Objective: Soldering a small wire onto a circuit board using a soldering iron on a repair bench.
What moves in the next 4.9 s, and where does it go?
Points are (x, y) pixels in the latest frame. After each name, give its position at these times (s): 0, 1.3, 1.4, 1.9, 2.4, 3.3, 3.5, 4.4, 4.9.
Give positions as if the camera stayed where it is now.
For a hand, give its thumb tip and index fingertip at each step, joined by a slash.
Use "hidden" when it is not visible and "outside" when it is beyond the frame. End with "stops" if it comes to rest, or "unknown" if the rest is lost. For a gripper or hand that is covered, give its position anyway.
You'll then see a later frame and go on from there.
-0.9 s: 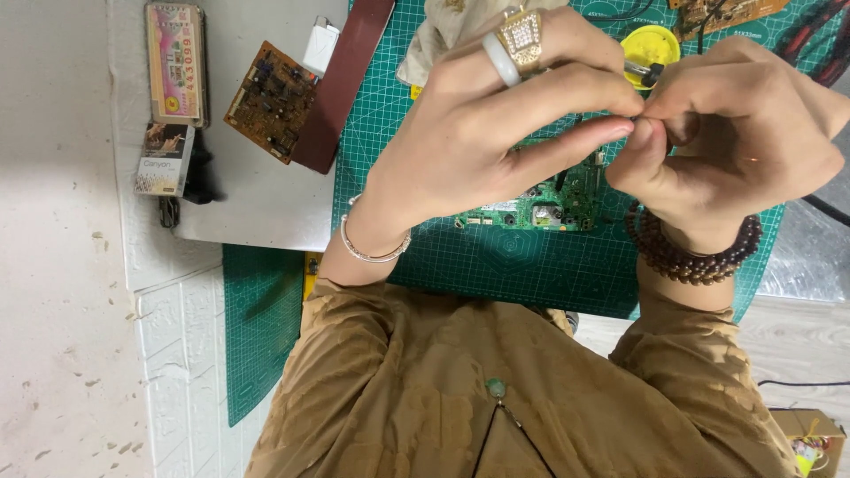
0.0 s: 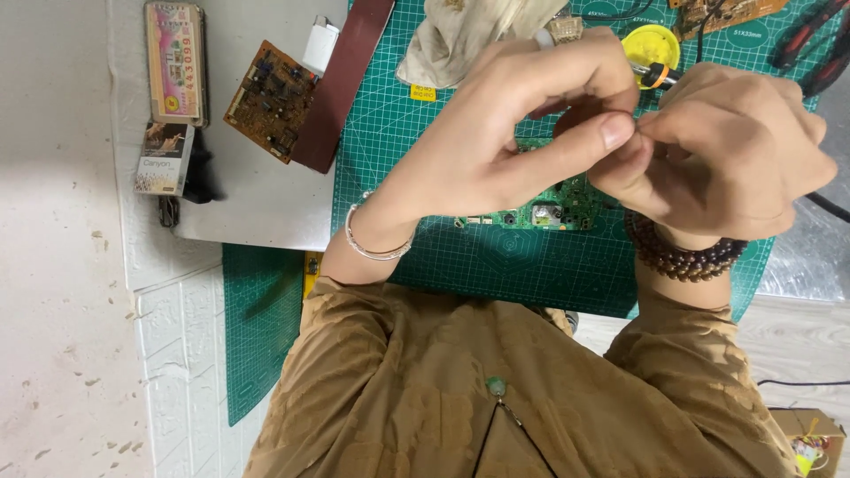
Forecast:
thin wire: (636, 123) (655, 98) (648, 104) (640, 105) (654, 112) (618, 126) (621, 129) (647, 101) (627, 107)
left hand: (623, 121)/(598, 134) (625, 92)/(634, 82) (621, 101)/(623, 90) (619, 106)/(616, 101) (632, 118)/(640, 94) (610, 121)/(591, 132) (611, 126)/(585, 138) (628, 93)/(630, 87) (617, 110)/(598, 118)
right hand: (603, 135)/(639, 112) (646, 77)/(668, 97) (639, 82)/(661, 101) (631, 99)/(649, 106) (647, 93)/(663, 100) (593, 130)/(638, 139) (604, 129)/(635, 144) (641, 82)/(656, 92) (608, 111)/(644, 100)

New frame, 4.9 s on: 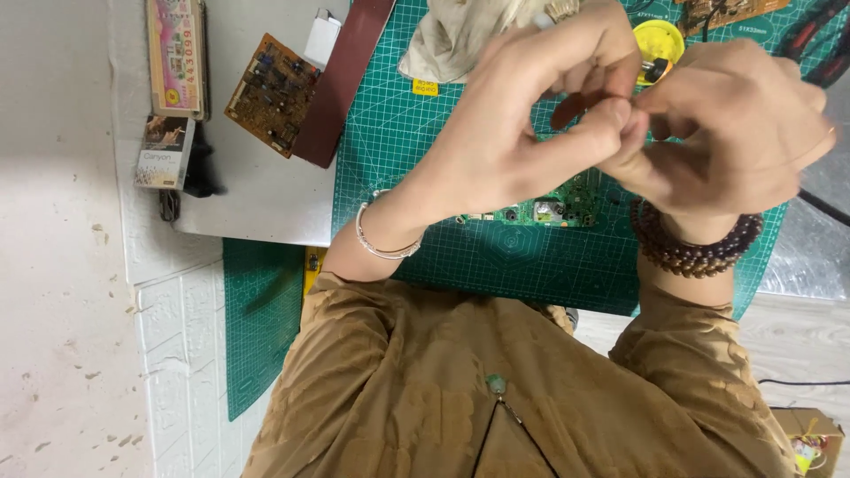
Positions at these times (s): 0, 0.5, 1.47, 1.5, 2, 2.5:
thin wire: (634, 102) (642, 99) (654, 93) (653, 95) (638, 97) hidden
left hand: (625, 105)/(606, 112) (623, 84)/(622, 78) (640, 104)/(650, 85) (636, 102)/(645, 85) (605, 91)/(617, 88) (320, 69)/(311, 48)
right hand: (614, 107)/(650, 96) (646, 85)/(654, 107) (685, 101)/(677, 90) (687, 96)/(683, 87) (687, 124)/(680, 101) (506, 349)/(483, 350)

